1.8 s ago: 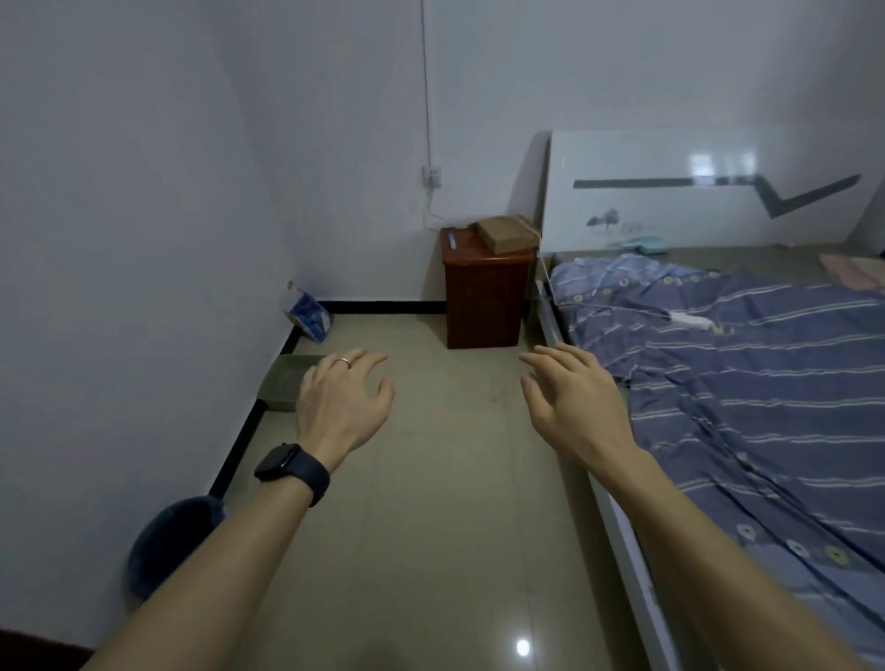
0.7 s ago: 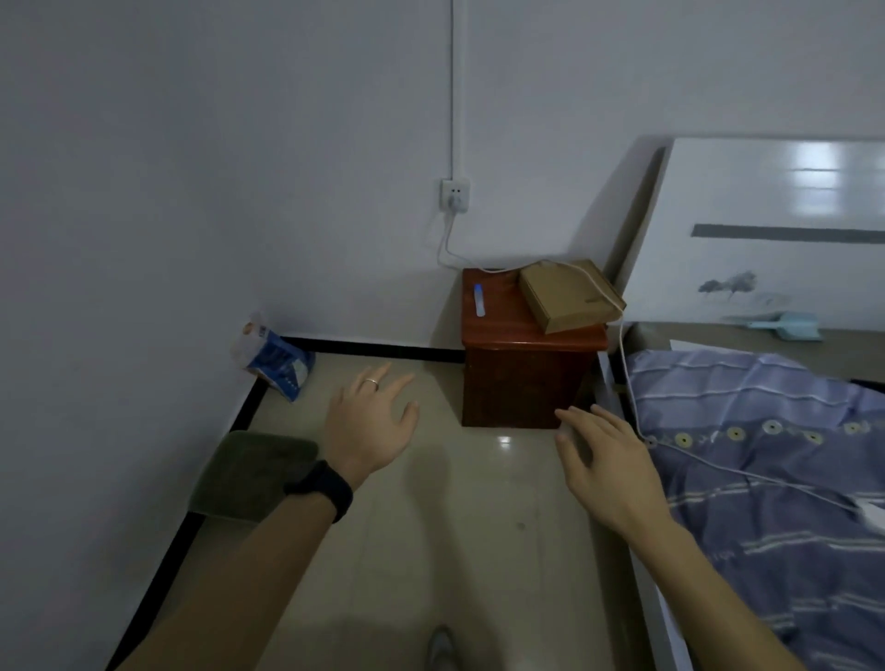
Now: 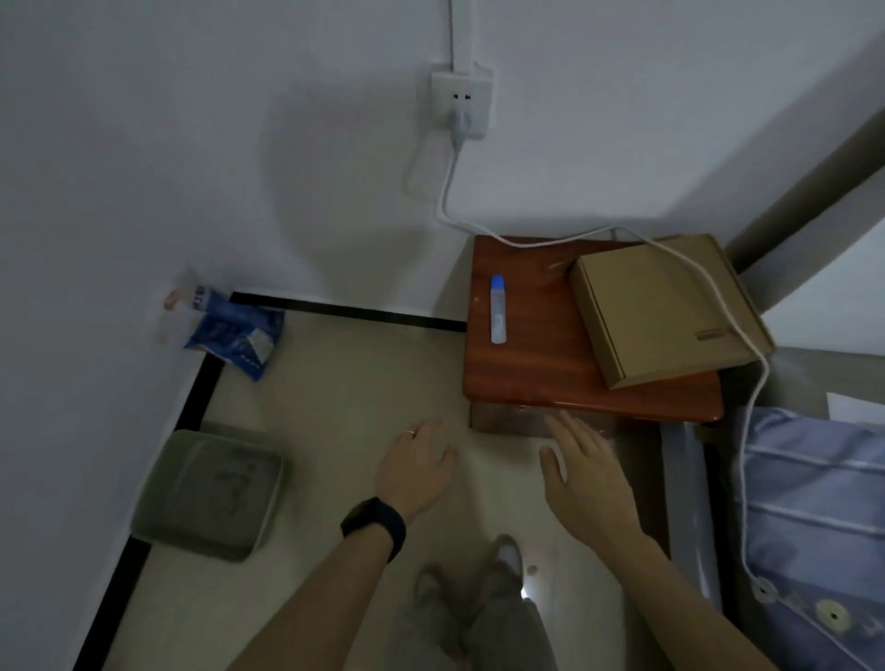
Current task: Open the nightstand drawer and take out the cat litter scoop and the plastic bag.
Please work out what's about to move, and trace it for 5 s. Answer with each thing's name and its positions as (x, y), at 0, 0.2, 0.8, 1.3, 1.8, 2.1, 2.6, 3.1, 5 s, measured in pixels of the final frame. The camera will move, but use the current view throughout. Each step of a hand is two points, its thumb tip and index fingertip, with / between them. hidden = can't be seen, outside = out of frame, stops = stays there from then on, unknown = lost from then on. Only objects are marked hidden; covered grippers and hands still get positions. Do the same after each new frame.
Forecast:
red-brown wooden nightstand door: (542, 423) (542, 423) (542, 423) (537, 415) (572, 431) (593, 441) (595, 451) (615, 483) (666, 476)
clear plastic bag with red print: hidden hidden hidden hidden (513, 404) (513, 404) (513, 404) (513, 404) (517, 375)
left hand: (454, 444)/(439, 415) (472, 421)/(447, 398) (485, 436)/(467, 396) (492, 437)/(482, 406) (486, 460)/(477, 458) (497, 496)/(487, 499) (563, 486)/(578, 463) (615, 532)/(637, 511) (510, 394)/(511, 379)
right hand: (544, 447)/(551, 410) (522, 426)/(540, 384) (517, 421)/(535, 389) (515, 418)/(535, 388) (522, 470)/(536, 436) (521, 477)/(569, 468) (530, 505)/(583, 484) (601, 575)/(629, 541) (519, 410)/(528, 399)

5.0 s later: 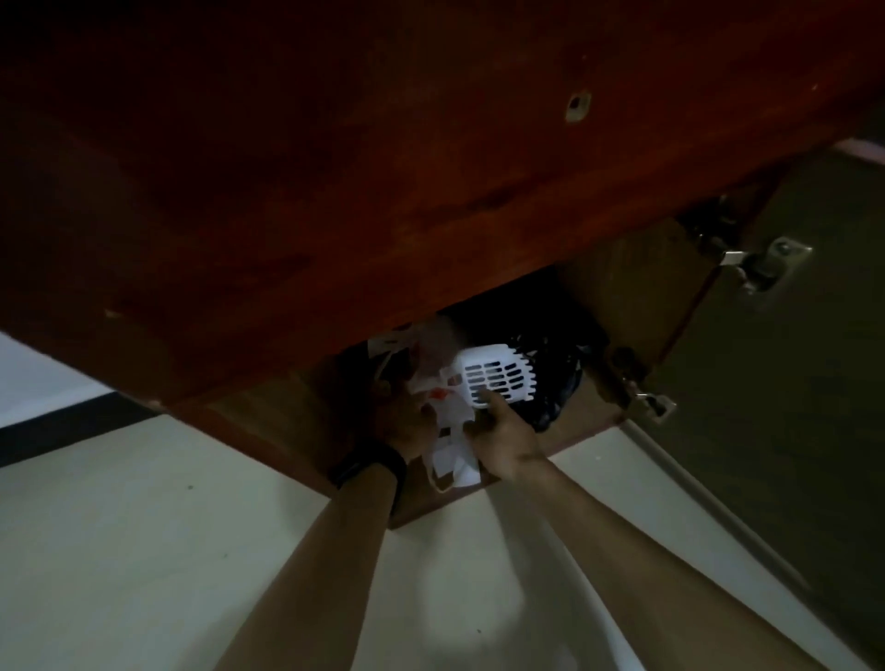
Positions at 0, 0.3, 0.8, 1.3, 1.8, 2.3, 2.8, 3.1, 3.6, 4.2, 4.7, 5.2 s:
red-brown wooden nightstand door: (788, 401) (788, 401) (788, 401) (788, 401) (788, 401) (801, 464) (793, 483) (727, 534) (546, 485) (529, 390) (488, 397) (488, 397)
white slotted litter scoop: (487, 378) (509, 367) (493, 626) (365, 668) (373, 666) (381, 665) (388, 663) (388, 663) (388, 663) (388, 663) (373, 664) (384, 607)
clear plastic bag with red print: (429, 367) (428, 377) (368, 571) (279, 633) (278, 600) (278, 600) (278, 600) (278, 600) (278, 600) (278, 600) (278, 600) (254, 639)
left hand: (431, 406)/(423, 381) (432, 427)/(442, 426) outside outside outside/(368, 596) unknown
right hand: (458, 424)/(469, 398) (514, 395)/(511, 403) (519, 634)/(514, 634) outside/(389, 659) (531, 648)/(506, 578) outside outside outside (644, 502)/outside (398, 379)/(594, 263) outside outside

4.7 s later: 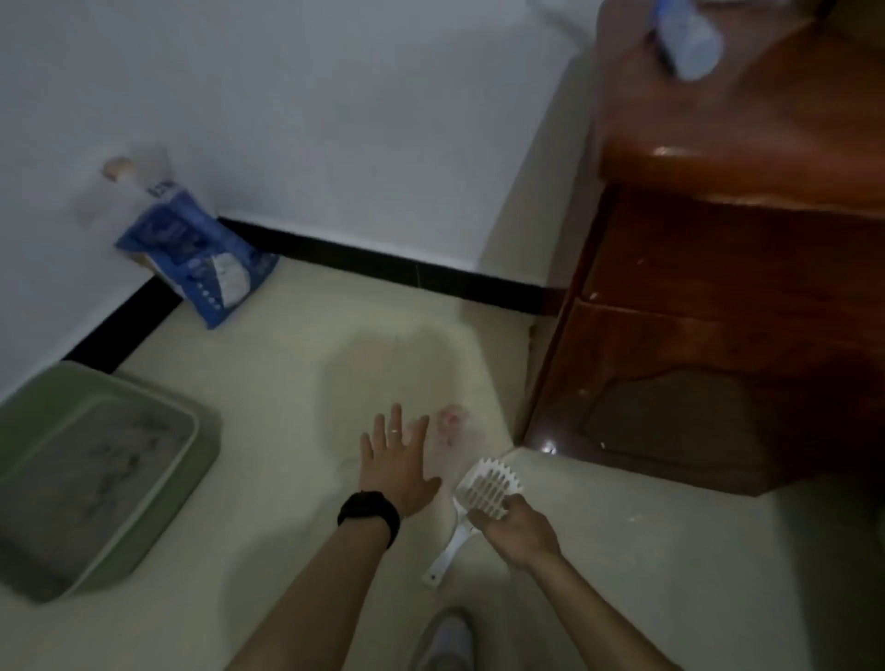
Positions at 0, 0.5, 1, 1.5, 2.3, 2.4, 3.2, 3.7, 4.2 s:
white slotted litter scoop: (478, 502) (477, 485) (443, 426) hidden outside outside outside outside outside
clear plastic bag with red print: (449, 429) (422, 440) (341, 445) hidden hidden hidden outside outside outside
left hand: (440, 472)/(421, 409) (403, 472)/(412, 444) (313, 466)/(310, 440) unknown
right hand: (470, 506)/(494, 501) (451, 522)/(468, 521) (439, 487)/(463, 476) unknown

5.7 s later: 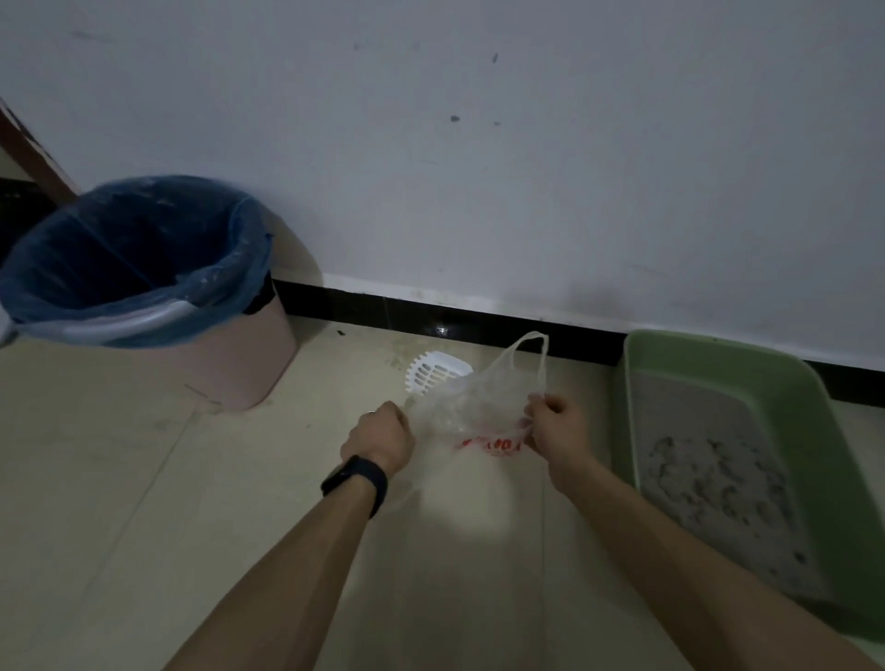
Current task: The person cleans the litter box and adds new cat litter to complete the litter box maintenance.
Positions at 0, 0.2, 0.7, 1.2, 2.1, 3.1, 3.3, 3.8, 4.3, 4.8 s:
clear plastic bag with red print: (473, 415) (471, 418) (458, 447) (425, 486) (432, 466) (424, 495) (413, 511) (421, 503) (420, 496) (424, 495)
left hand: (403, 420)/(395, 416) (386, 409)/(391, 407) (399, 429)/(399, 438) (400, 416)/(391, 402) (420, 467)/(429, 430) (387, 450)/(386, 417) (382, 456)/(377, 421) (388, 447)/(379, 438) (361, 442)/(360, 437) (406, 512)/(409, 449)
right hand: (531, 400)/(526, 403) (551, 428)/(538, 424) (545, 430)/(529, 426) (438, 484)/(445, 458) (431, 506)/(454, 444) (460, 435)/(460, 442) (438, 431)/(447, 446) (481, 435)/(478, 429) (487, 443)/(480, 432) (433, 527)/(445, 454)

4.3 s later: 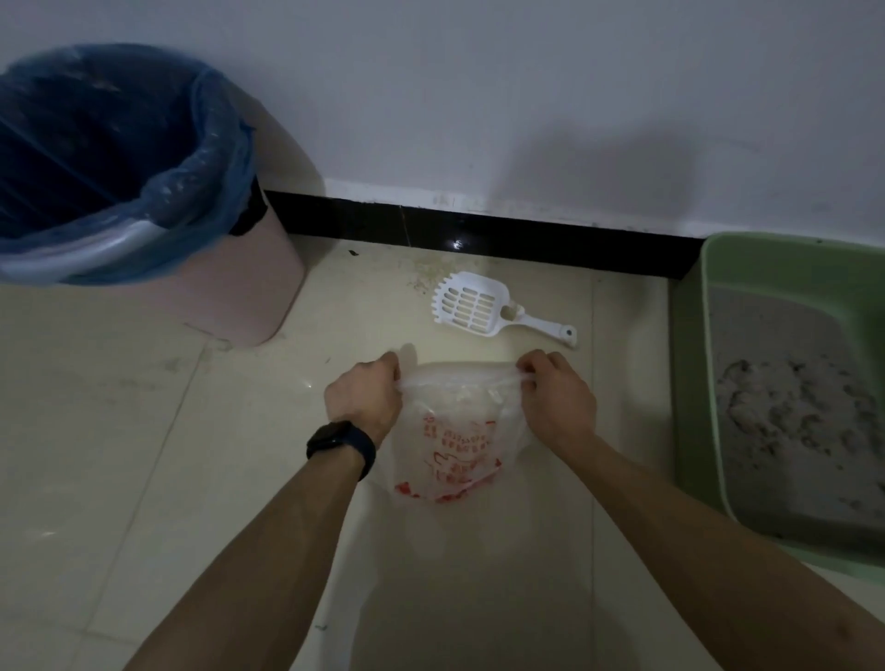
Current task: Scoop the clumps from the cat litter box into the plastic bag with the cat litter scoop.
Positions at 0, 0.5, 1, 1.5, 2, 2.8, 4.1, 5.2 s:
white slotted litter scoop: (488, 309) (488, 309) (488, 309) (518, 308) (742, 332) outside (792, 419) (761, 396)
clear plastic bag with red print: (456, 432) (459, 429) (451, 399) (455, 400) (453, 410) stops
gray litter clump: hidden hidden hidden hidden hidden hidden (735, 386) (718, 377)
left hand: (389, 380)/(387, 375) (444, 452)/(442, 385) (433, 422)/(436, 349) (489, 440)/(481, 381) (606, 395)/(593, 367) (750, 432)/(729, 360) (691, 422)/(681, 356) (559, 349)/(547, 295)
right hand: (532, 377)/(523, 364) (474, 467)/(483, 389) (489, 364)/(500, 363) (558, 351)/(562, 342) (787, 406)/(771, 412) outside (855, 471)/(843, 487) (827, 452)/(806, 463)

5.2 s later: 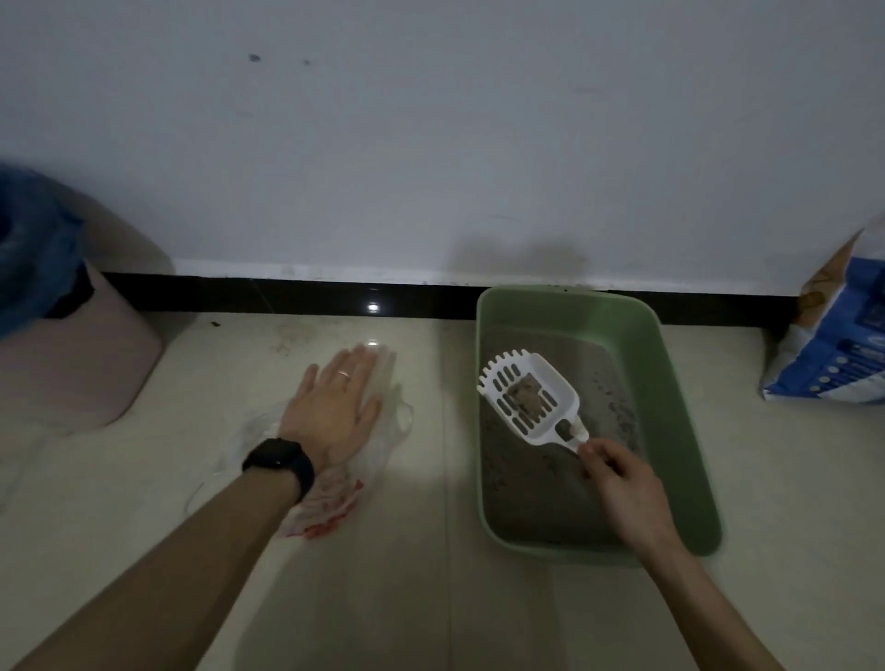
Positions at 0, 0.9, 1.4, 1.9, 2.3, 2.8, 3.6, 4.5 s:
white slotted litter scoop: (539, 407) (352, 429) (372, 402) (592, 445) (614, 472) (579, 438) (553, 388) (577, 411)
clear plastic bag with red print: (315, 477) (332, 448) (337, 450) (322, 441) stops
gray litter clump: (526, 397) (361, 437) (351, 454) stops
gray litter clump: hidden hidden hidden hidden hidden hidden (531, 362) (567, 396)
left hand: (379, 389)/(371, 344) (244, 489)/(253, 421) (279, 468)/(270, 407) (464, 417)/(451, 367) (498, 417)/(486, 365) (502, 416)/(481, 365) (502, 415)/(481, 363) (499, 437)/(485, 384)
right hand: (583, 444)/(570, 455) (414, 446)/(411, 439) (425, 426)/(418, 416) (642, 470)/(637, 474) (666, 482)/(661, 493) (611, 442)/(617, 455) (582, 415)/(572, 414) (610, 452)/(598, 457)

